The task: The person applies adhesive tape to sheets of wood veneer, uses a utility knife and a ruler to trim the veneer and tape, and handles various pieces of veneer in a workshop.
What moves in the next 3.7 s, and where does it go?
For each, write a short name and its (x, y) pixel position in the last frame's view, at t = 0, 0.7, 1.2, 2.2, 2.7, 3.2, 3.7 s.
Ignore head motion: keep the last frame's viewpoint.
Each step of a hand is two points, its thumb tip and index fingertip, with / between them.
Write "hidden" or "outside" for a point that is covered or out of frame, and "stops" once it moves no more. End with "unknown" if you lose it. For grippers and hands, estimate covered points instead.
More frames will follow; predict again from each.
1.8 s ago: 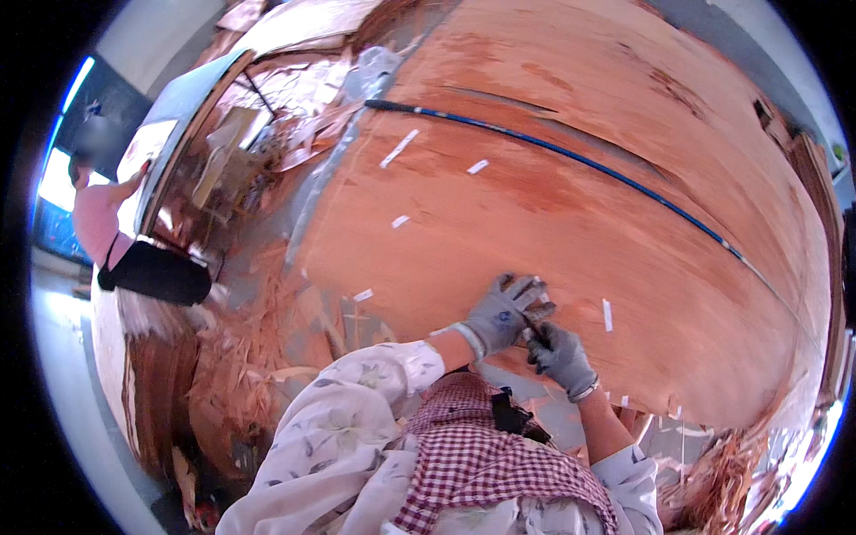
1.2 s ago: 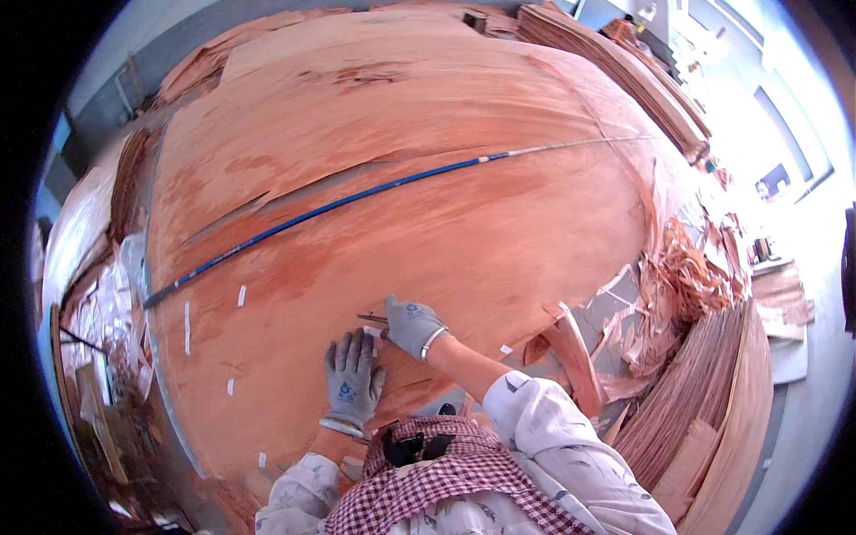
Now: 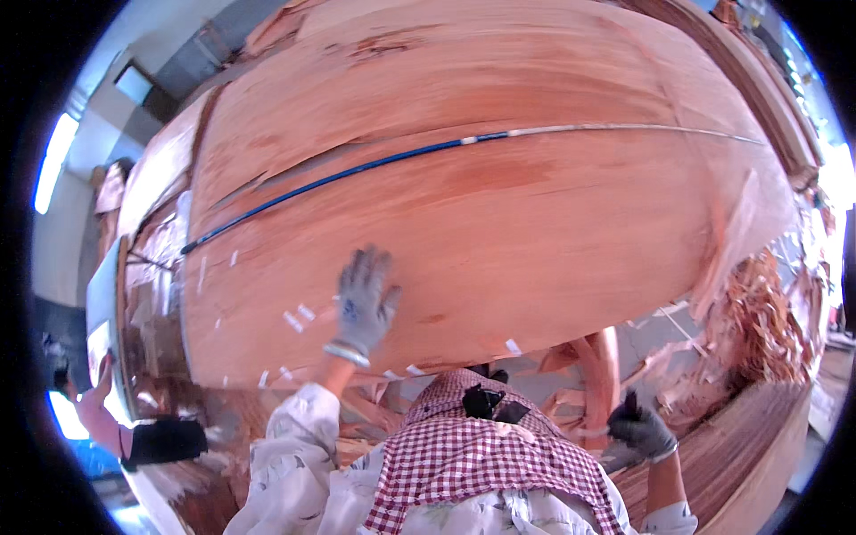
black utility knife: (630, 405) (586, 200) (544, 228) (521, 214) (598, 173) (601, 194) (622, 200)
white tape strip: hidden (574, 262) (523, 239) (534, 243) (587, 225) (587, 233) (593, 243)
left hand: (395, 291)/(386, 258) (576, 255)/(569, 228) (503, 213)/(515, 221) (481, 239)/(484, 209) (498, 220)/(506, 193) (574, 211)/(584, 184) (593, 223)/(602, 196)
right hand: (613, 430)/(611, 427) (578, 222)/(572, 222) (536, 244)/(526, 242) (520, 225)/(528, 226) (588, 181)/(586, 182) (594, 203)/(600, 208) (610, 206)/(604, 205)

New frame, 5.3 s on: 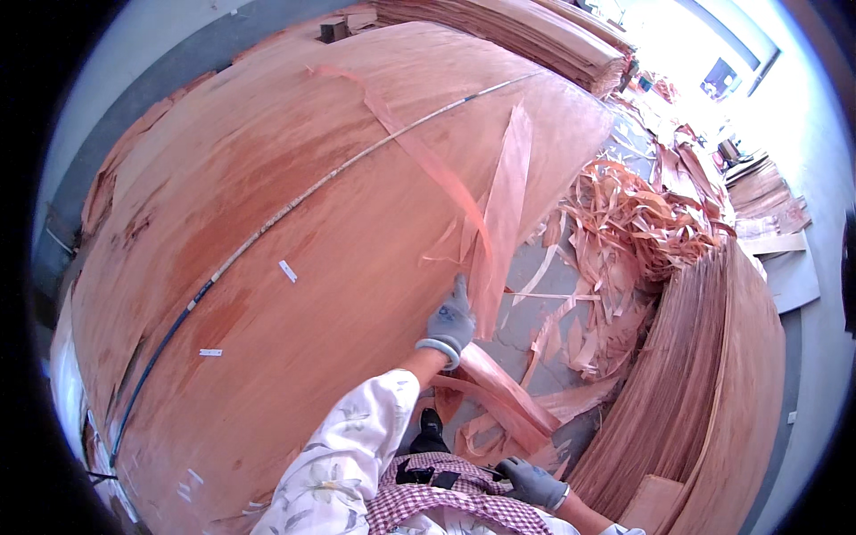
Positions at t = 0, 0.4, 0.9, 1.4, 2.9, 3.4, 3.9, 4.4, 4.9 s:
black utility knife: (498, 472) (514, 391) hidden hidden hidden (183, 350) (219, 374) (213, 357) (190, 363)
long blue and white pole: (202, 292) (202, 292) (202, 292) (202, 292) (202, 292) (202, 292) (226, 297) (175, 240) (175, 240)
large veneer sheet: (267, 294) (267, 294) (270, 329) (232, 348) (200, 349) (129, 372) stops
wide veneer strip: (503, 214) (346, 237) (178, 368) (220, 393) (180, 408) (125, 434) stops
long narrow veneer strip: (431, 160) (330, 213) (192, 339) (222, 371) (185, 394) (115, 411) stops
left hand: (475, 312)/(458, 275) (215, 332)/(206, 314) (162, 500)/(160, 499) (223, 523)/(229, 527) (189, 478)/(173, 461) (140, 437)/(145, 433) (149, 423)/(146, 419) (130, 365)/(135, 366) (144, 381)/(146, 377)
right hand: (495, 495)/(497, 473) (506, 408)/(502, 407) (431, 339)/(457, 312) (439, 322)/(446, 339) (345, 357)/(347, 354) (184, 367)/(183, 362) (221, 373)/(215, 366) (217, 368)/(211, 364) (183, 364)/(182, 356)

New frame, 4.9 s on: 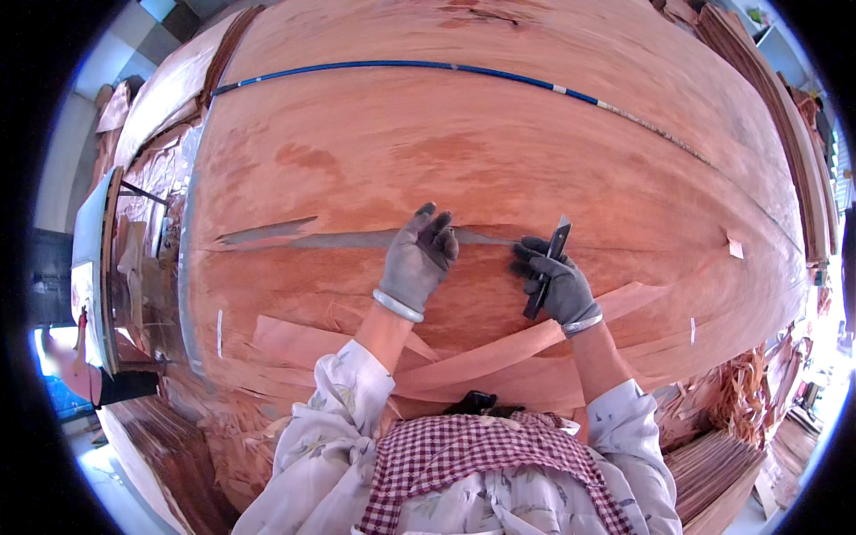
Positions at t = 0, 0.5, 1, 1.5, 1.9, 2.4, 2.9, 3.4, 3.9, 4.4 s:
black utility knife: (547, 267) (551, 246) (552, 262) (591, 356) (565, 445) (619, 364) (661, 268) (649, 265) (646, 281) (508, 230)
large veneer sheet: (475, 241) (478, 233) (481, 233) (484, 226) stops
white tape strip: hidden hidden hidden hidden hidden (623, 393) (646, 311) (649, 315) (634, 315) (483, 241)
left hand: (420, 216)/(431, 215) (443, 220)/(452, 219) (424, 210)/(424, 214) (303, 234)/(304, 235) (316, 222)/(310, 197) (525, 269)/(534, 231) (564, 269)/(574, 243) (616, 272)/(630, 246) (625, 278)/(638, 258) (378, 253)/(387, 239)
right hand: (536, 261)/(526, 242) (543, 234)/(539, 205) (543, 255)/(539, 226) (575, 385)/(558, 374) (556, 466)/(549, 450) (630, 390)/(631, 381) (648, 271)/(645, 251) (640, 280)/(645, 276) (626, 294)/(620, 294) (485, 242)/(486, 245)

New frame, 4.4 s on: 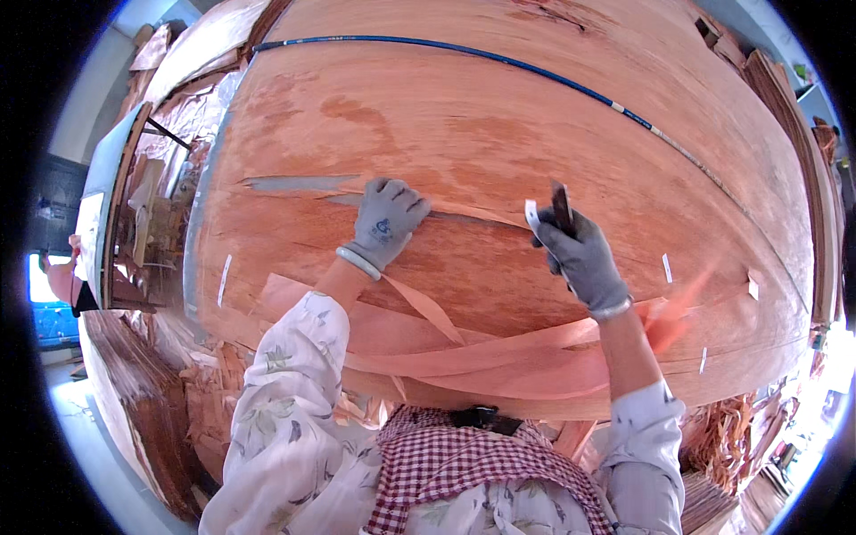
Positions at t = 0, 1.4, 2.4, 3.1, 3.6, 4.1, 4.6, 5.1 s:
black utility knife: (562, 211) (506, 218) (617, 258) (569, 332) (515, 337) (454, 274) (421, 241) (418, 246)
wide veneer strip: (468, 370) (468, 370) (468, 370) (468, 370) (419, 332) (347, 338) stops
white tape strip: (534, 218) (493, 232) (593, 272) (538, 345) (471, 353) (415, 282) (382, 253) (371, 261)
left hand: (414, 216)/(427, 204) (470, 244)/(483, 211) (581, 277)/(590, 260) (410, 343)/(399, 324) (335, 297)/(327, 277) (345, 268)/(343, 237) (351, 263)/(357, 238) (389, 284)/(396, 256)
right hand: (538, 218)/(535, 224) (497, 233)/(512, 236) (599, 271)/(600, 279) (554, 347)/(553, 333) (497, 354)/(499, 337) (444, 285)/(445, 282) (405, 256)/(421, 252) (412, 265)/(429, 261)

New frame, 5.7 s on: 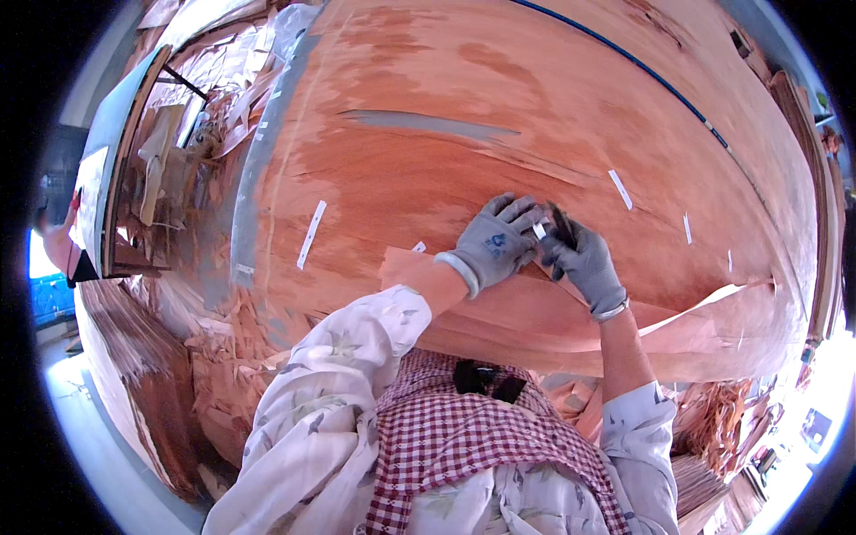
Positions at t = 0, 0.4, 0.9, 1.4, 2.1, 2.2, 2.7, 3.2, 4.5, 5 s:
black utility knife: (560, 225) (482, 176) (652, 311) (682, 330) (582, 342) (616, 352) (550, 313) (473, 267) (460, 220) (456, 211)
wide veneer strip: (535, 312) (535, 312) (540, 309) (554, 273) (503, 131) (501, 129) (489, 148) (496, 146) (490, 137) (499, 127)
long narrow veneer strip: (642, 330) (642, 330) (642, 330) (660, 308) (625, 340) (643, 352) (638, 483) hidden hidden hidden
small pointed veneer scrap: (552, 262) (552, 262) (552, 262) (552, 262) (552, 262) (552, 262) (552, 262) (552, 262) (491, 204) (512, 187)
white tape strip: (539, 231) (510, 219) (472, 204) stops
left hand: (529, 251)/(542, 225) (459, 223)/(462, 184) (452, 307)/(472, 268) (397, 237)/(397, 231) (328, 116)/(322, 110) (330, 113)/(330, 109) (320, 88)/(332, 64) (416, 137)/(421, 131) (430, 147)/(445, 123) (385, 120)/(387, 107)
right hand: (548, 240)/(544, 232) (473, 198)/(481, 190) (646, 327)/(641, 303) (676, 333)/(679, 323) (592, 354)/(589, 339) (623, 364)/(611, 347) (678, 512)/(685, 505) (468, 283)/(475, 261) (476, 227)/(472, 206) (473, 220)/(470, 205)

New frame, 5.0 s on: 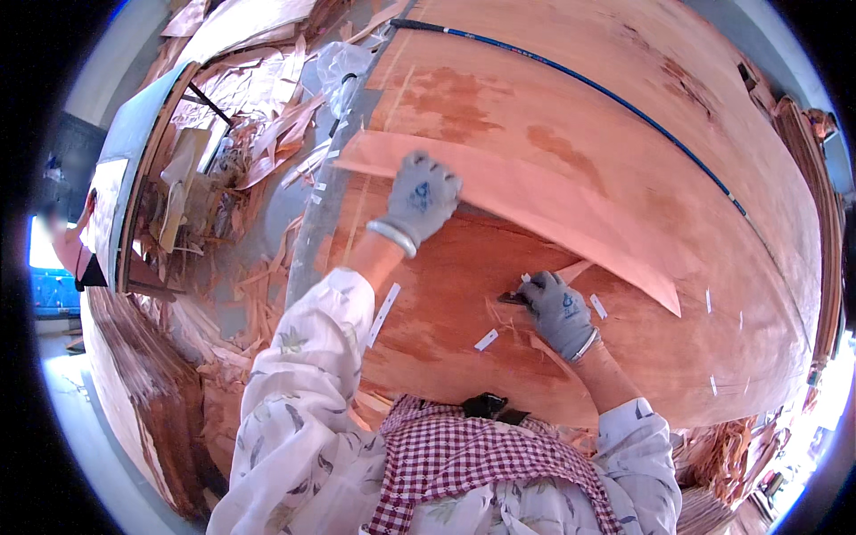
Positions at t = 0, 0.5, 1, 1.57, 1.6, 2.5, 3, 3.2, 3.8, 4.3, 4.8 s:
black utility knife: (515, 298) (569, 272) (619, 246) (612, 255) (600, 243) (512, 265) (590, 285) (660, 293) (445, 180) (471, 172) (605, 214)
wide veneer strip: (542, 201) (519, 181) (506, 192) (509, 212) (506, 210) (518, 228) stops
small pointed veneer scrap: (564, 276) (525, 394) stops
left hand: (448, 203)/(450, 188) (414, 184)/(421, 181) (354, 196)/(359, 184) (368, 206)/(358, 181) (368, 209)/(355, 182) (378, 208)/(364, 179) (478, 230)/(483, 199) (483, 227)/(488, 196) (494, 231)/(492, 201) (495, 229)/(497, 198) (538, 243)/(552, 214)
right hand: (531, 307)/(528, 292) (580, 349)/(572, 323) (625, 256)/(625, 243) (617, 274)/(614, 272) (609, 265)/(606, 265) (533, 281)/(536, 277) (612, 296)/(608, 294) (673, 300)/(670, 294) (467, 186)/(470, 180) (496, 178)/(495, 174) (620, 226)/(625, 224)

